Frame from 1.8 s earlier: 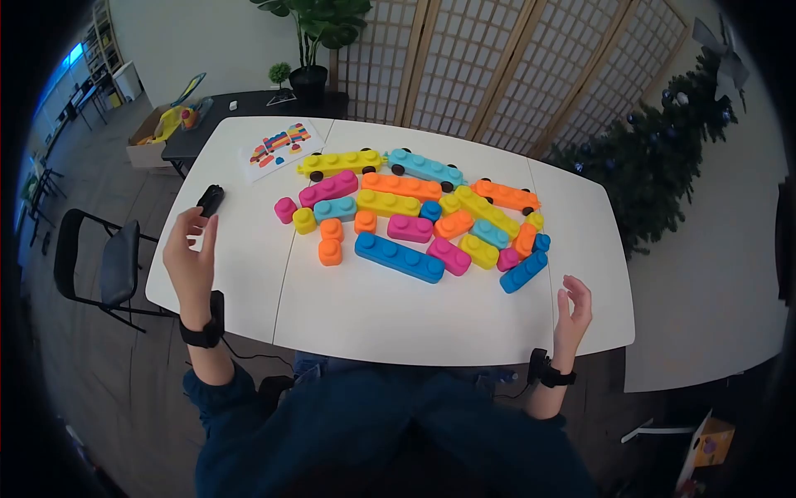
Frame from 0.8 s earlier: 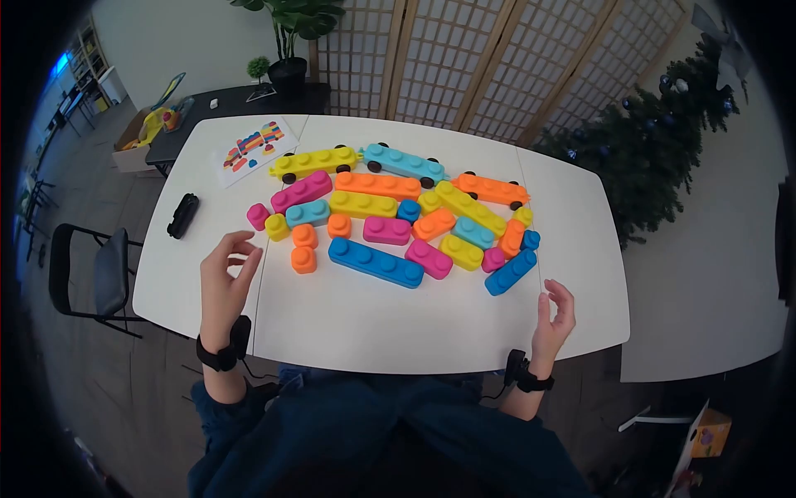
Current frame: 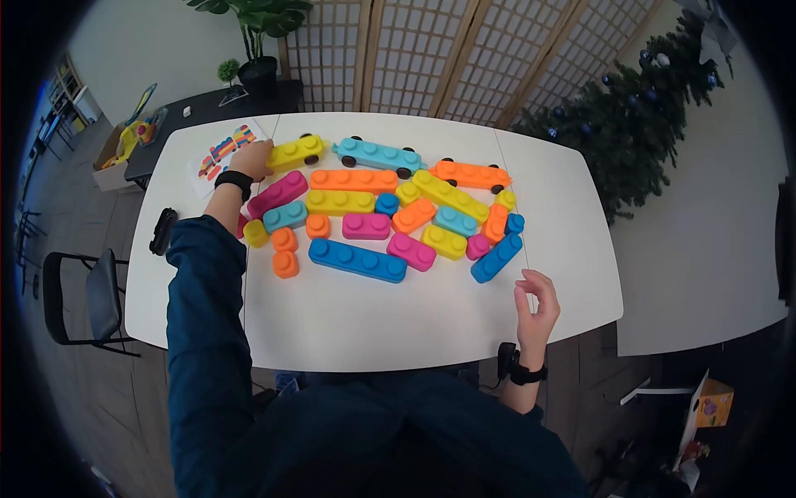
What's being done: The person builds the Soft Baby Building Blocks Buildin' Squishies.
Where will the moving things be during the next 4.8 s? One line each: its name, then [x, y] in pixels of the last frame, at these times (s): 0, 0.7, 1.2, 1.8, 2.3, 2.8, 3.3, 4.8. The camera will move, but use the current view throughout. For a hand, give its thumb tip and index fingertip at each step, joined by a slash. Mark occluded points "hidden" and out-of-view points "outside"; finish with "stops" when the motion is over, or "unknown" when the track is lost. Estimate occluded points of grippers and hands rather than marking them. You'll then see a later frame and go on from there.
yellow wheeled base block: [289, 153] [393, 300] [384, 299] stops
small pink one-stud block: [243, 225] [243, 225] [243, 225] [243, 225] [235, 220] [284, 253] [345, 296] [348, 296]
left hand: [268, 171]/[268, 146] [359, 309]/[366, 284] [343, 308]/[346, 277] [278, 265]/[270, 235] [238, 232]/[231, 208] [281, 267]/[278, 235] [338, 312]/[344, 287] [321, 287]/[322, 251]
right hand: [517, 286]/[524, 271] [426, 309]/[427, 287] stops

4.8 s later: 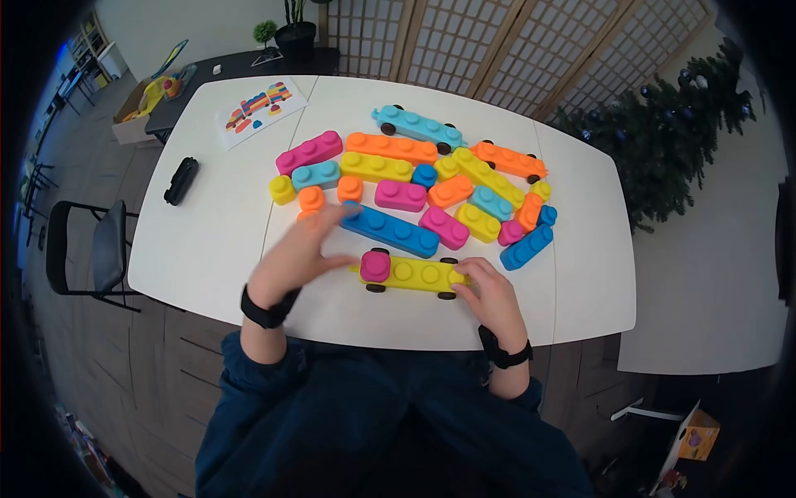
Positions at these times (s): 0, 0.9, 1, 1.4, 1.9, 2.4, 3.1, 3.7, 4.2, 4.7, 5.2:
small pink one-stud block: [374, 265] [377, 265] [376, 265] [381, 270] [379, 264] [376, 263] [374, 262] [375, 259] [375, 247] [373, 249] [369, 255]
long pink three-stud block: [310, 152] [305, 149] [317, 150] [421, 238] [444, 260] [431, 271] [427, 269] [428, 266] [428, 255] [427, 256] [422, 261]
small yellow one-stud block: [281, 189] [281, 189] [281, 189] [281, 189] [281, 189] [281, 189] [281, 189] [281, 189] [281, 189] [280, 191] [331, 203]
left hand: [351, 251]/[357, 213] [283, 156]/[278, 140] [295, 160]/[289, 143] [387, 244]/[391, 219] [380, 274]/[383, 238] [376, 272]/[379, 247] [374, 273]/[379, 246] [373, 268]/[377, 241] [372, 254]/[373, 227] [286, 198]/[272, 161] [330, 219]/[327, 181]
right hand: [455, 286]/[460, 268] [456, 285]/[462, 268] [456, 286]/[461, 268] [447, 269]/[465, 217] [457, 279]/[467, 242] [444, 287]/[450, 254] [437, 278]/[442, 252] [453, 273]/[463, 252] [452, 261]/[460, 244] [452, 262]/[459, 242] [447, 270]/[454, 248]

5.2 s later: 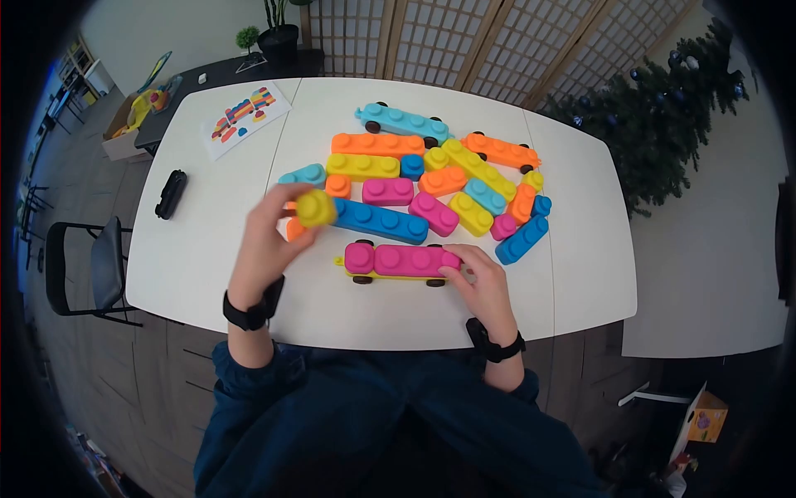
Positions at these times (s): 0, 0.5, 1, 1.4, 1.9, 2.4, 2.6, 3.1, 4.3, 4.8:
long pink three-stud block: [414, 260] [412, 262] [411, 262] [410, 262] [408, 262] [409, 262] [409, 262] [411, 266] [405, 274] [402, 276]
small yellow one-stud block: [315, 208] [382, 254] [381, 256] stops
light blue two-stud block: [302, 176] [302, 176] [302, 176] [302, 176] [301, 180] [298, 163] [374, 203] [436, 237] [427, 259] [423, 258]
left hand: [317, 223]/[311, 185] [378, 271]/[386, 236] [381, 274]/[388, 240] [386, 275]/[385, 238] [292, 186]/[283, 168] [283, 171]/[275, 152] [350, 209]/[349, 181] [377, 262]/[378, 214] [365, 262]/[365, 226] [310, 237]/[290, 213]
right hand: [441, 267]/[447, 245] [433, 268]/[440, 246] [432, 267]/[439, 246] [430, 268]/[437, 247] [430, 267]/[437, 246] [443, 259]/[456, 224] [434, 248]/[447, 204] [449, 255]/[457, 220] [435, 268]/[439, 242] [432, 269]/[435, 241]

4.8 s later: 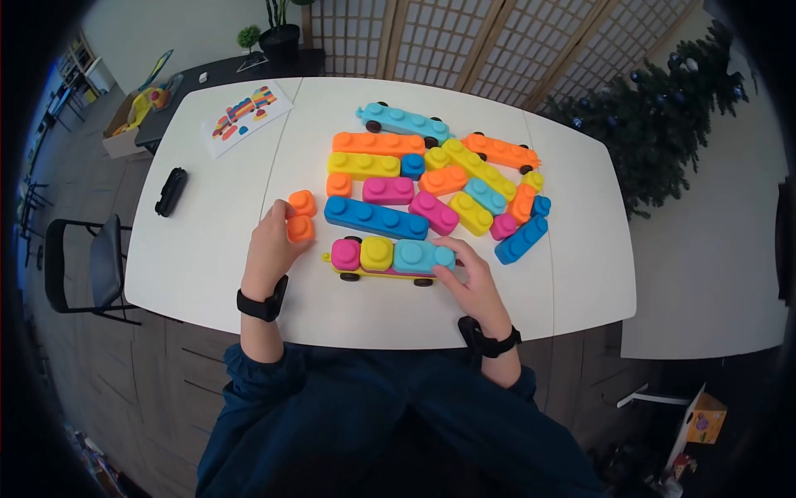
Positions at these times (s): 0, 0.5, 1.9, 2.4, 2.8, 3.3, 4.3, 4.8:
yellow wheeled base block: [386, 276] [391, 276] [379, 275] [390, 278] [389, 276] [388, 276] [386, 276] [295, 189]
small pink one-stud block: [346, 254] hidden [337, 252] hidden hidden hidden [348, 262] [252, 205]
long pink three-stud block: [402, 274] [402, 273] [395, 273] [402, 276] hidden hidden [401, 273] [296, 175]
small yellow one-stud block: [376, 253] [370, 249] [368, 250] [369, 252] [369, 253] [369, 252] [366, 252] [254, 183]
light blue two-stud block: [423, 256] [425, 256] [426, 257] [425, 263] [417, 268] [412, 270] [413, 268] [299, 157]
small orange one-stud block: [300, 228] [397, 240] [403, 249] [404, 256] [402, 248] [400, 248] [401, 248] [269, 148]
small orange one-stud block: [301, 203] [301, 203] [303, 198] [429, 216] [439, 246] [434, 251] [436, 251] [296, 124]
left hand: [310, 235]/[290, 211] [405, 262]/[399, 221] [308, 209]/[298, 185] [424, 238]/[427, 191] [391, 267]/[399, 225] [390, 266]/[394, 228] [356, 273]/[358, 242] [278, 207]/[262, 182]
right hand: [432, 267]/[435, 239] [425, 267]/[428, 237] [422, 269]/[427, 234] [427, 243]/[440, 191] [439, 263]/[444, 222] [431, 270]/[436, 234] [426, 276]/[430, 249] [429, 269]/[430, 235]

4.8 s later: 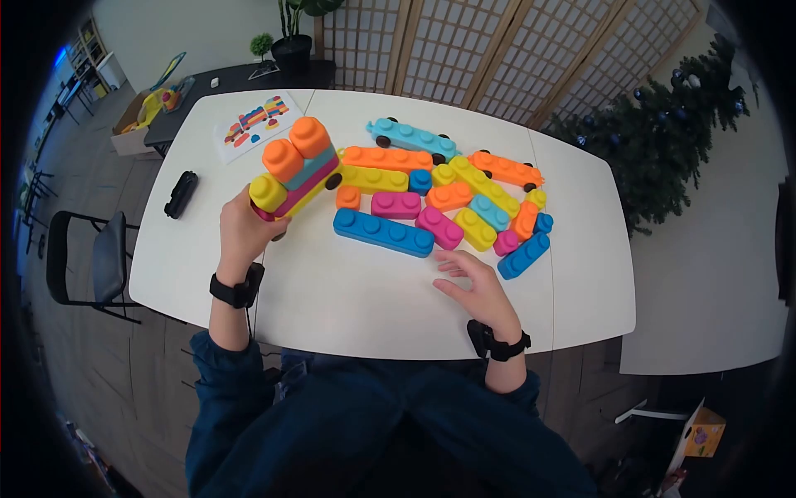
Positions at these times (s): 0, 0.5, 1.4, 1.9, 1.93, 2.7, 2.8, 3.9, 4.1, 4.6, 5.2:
small pink one-stud block: [264, 213] [275, 196] [277, 199] [269, 203] stops
small yellow one-stud block: [266, 192] [281, 178] stops
small orange one-stud block: [282, 158] [296, 149] stops
light blue wheeled base block: [414, 137] [414, 137] [404, 134] [413, 117] [413, 119] [414, 278] stops
left hand: [288, 216]/[274, 190] [292, 202]/[275, 183] [295, 206]/[280, 179] [280, 185]/[252, 151] [281, 185]/[254, 152] [382, 295]/[393, 259] [381, 293]/[390, 260] [375, 288]/[373, 258] stops
right hand: [434, 282]/[436, 250] [443, 284]/[441, 257] [423, 140]/[421, 126] [434, 133]/[435, 103] [436, 139]/[436, 108] [433, 291]/[428, 260] [432, 291]/[429, 261] [451, 285]/[455, 264] [453, 285]/[456, 264] [455, 278]/[460, 256] [424, 160]/[427, 149]

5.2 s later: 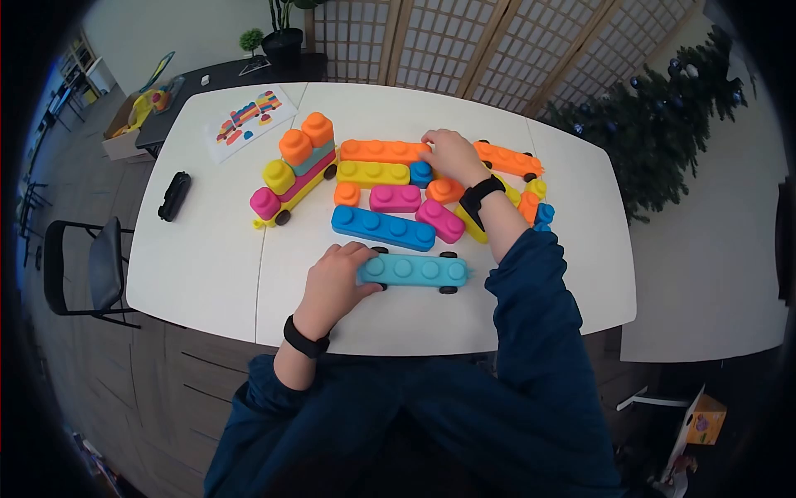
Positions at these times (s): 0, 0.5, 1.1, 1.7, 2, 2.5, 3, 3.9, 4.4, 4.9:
light blue wheeled base block: [413, 270] [413, 271] [414, 282] stops
long orange four-stud block: [384, 151] [401, 128] [422, 261] [417, 267] stops
small dark blue one-stud block: [420, 173] [420, 173] [420, 173] [420, 173] [420, 173] [420, 173] [420, 173] [425, 170] [372, 231] [370, 264]
left hand: [374, 285]/[375, 254] [374, 287]/[373, 254] [375, 271]/[376, 235] [370, 279]/[372, 249] [368, 276]/[368, 247] [372, 277]/[370, 251] [369, 268]/[366, 248] [421, 167]/[426, 154] [361, 239]/[372, 214] [361, 273]/[373, 249]
right hand: [422, 152]/[425, 141] [439, 139]/[447, 129] [469, 268]/[477, 248] [460, 275]/[468, 255] [455, 277]/[465, 259] [456, 277]/[463, 258] stops

